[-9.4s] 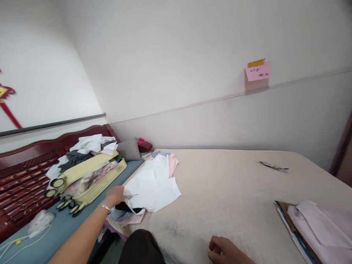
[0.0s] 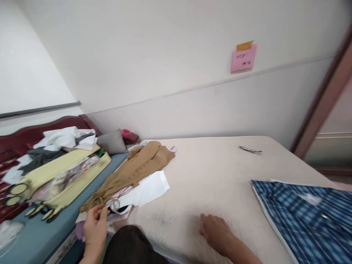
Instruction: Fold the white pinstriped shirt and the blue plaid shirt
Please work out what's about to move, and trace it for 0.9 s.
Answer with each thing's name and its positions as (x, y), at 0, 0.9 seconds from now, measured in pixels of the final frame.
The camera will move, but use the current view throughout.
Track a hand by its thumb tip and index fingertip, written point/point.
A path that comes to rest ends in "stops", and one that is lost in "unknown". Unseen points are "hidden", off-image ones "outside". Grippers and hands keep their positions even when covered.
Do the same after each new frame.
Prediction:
blue plaid shirt: (311, 220) (329, 233)
pale lilac garment: (117, 197) (130, 188)
left hand: (115, 203)/(112, 202) (196, 218)/(196, 221)
right hand: (205, 229)/(202, 223) (273, 184)/(267, 178)

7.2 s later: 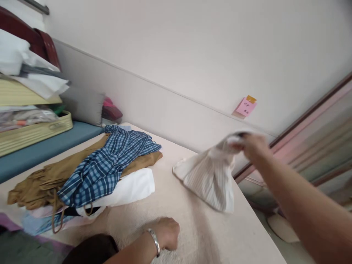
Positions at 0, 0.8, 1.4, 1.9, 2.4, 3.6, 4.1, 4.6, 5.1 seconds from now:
white garment with black band: (129, 188) (129, 188) (138, 167) (126, 183) stops
white pinstriped shirt: (209, 175) (178, 160) (210, 207) (188, 216) (182, 211) (184, 205) (188, 196) (185, 198) (179, 194)
left hand: (173, 244)/(174, 238) (167, 229)/(168, 223) (138, 180)/(135, 166) (162, 188)/(159, 186) (156, 175)/(153, 176) (170, 240)/(177, 238) (165, 199)/(166, 202) (163, 222)/(172, 215) (172, 204)/(167, 212)
right hand: (235, 132)/(232, 137) (204, 152)/(202, 152) (180, 222)/(171, 215) (211, 211)/(208, 209) (211, 225)/(210, 221) (212, 222)/(209, 221) (223, 215)/(228, 219) (235, 212)/(231, 212) (205, 182)/(204, 179)

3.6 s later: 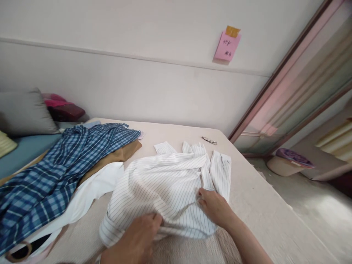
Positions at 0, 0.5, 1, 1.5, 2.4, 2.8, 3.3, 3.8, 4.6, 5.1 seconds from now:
white pinstriped shirt: (168, 191) (171, 180) (167, 184) (149, 187) (154, 193) (150, 207) (155, 202) (192, 218) hidden hidden
left hand: (150, 240)/(162, 232) (136, 197)/(139, 199) (138, 224)/(152, 209) (146, 200)/(141, 211) (143, 204)/(144, 201) (132, 194)/(131, 198) (129, 191)/(126, 199) (142, 247)/(154, 241) unknown
right hand: (203, 198)/(200, 197) (216, 184)/(222, 186) (227, 179)/(223, 180) (177, 162)/(176, 158) (193, 191)/(186, 191) (180, 257)/(174, 247) (186, 244)/(186, 253) (275, 262)/outside unknown

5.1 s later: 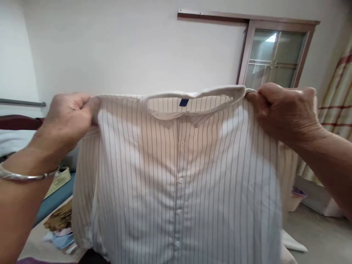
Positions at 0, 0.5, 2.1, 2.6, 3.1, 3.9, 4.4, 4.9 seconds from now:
white pinstriped shirt: (180, 187) (189, 177) (182, 186) (183, 198) (190, 144) (181, 184) (182, 191) (187, 199)
right hand: (250, 92)/(258, 107) (218, 117)/(223, 119) (224, 198)/(222, 195) (222, 166)/(218, 166) (232, 135)/(229, 134) (230, 207)/(225, 207) (226, 220)/(213, 210) (228, 228)/(220, 229)

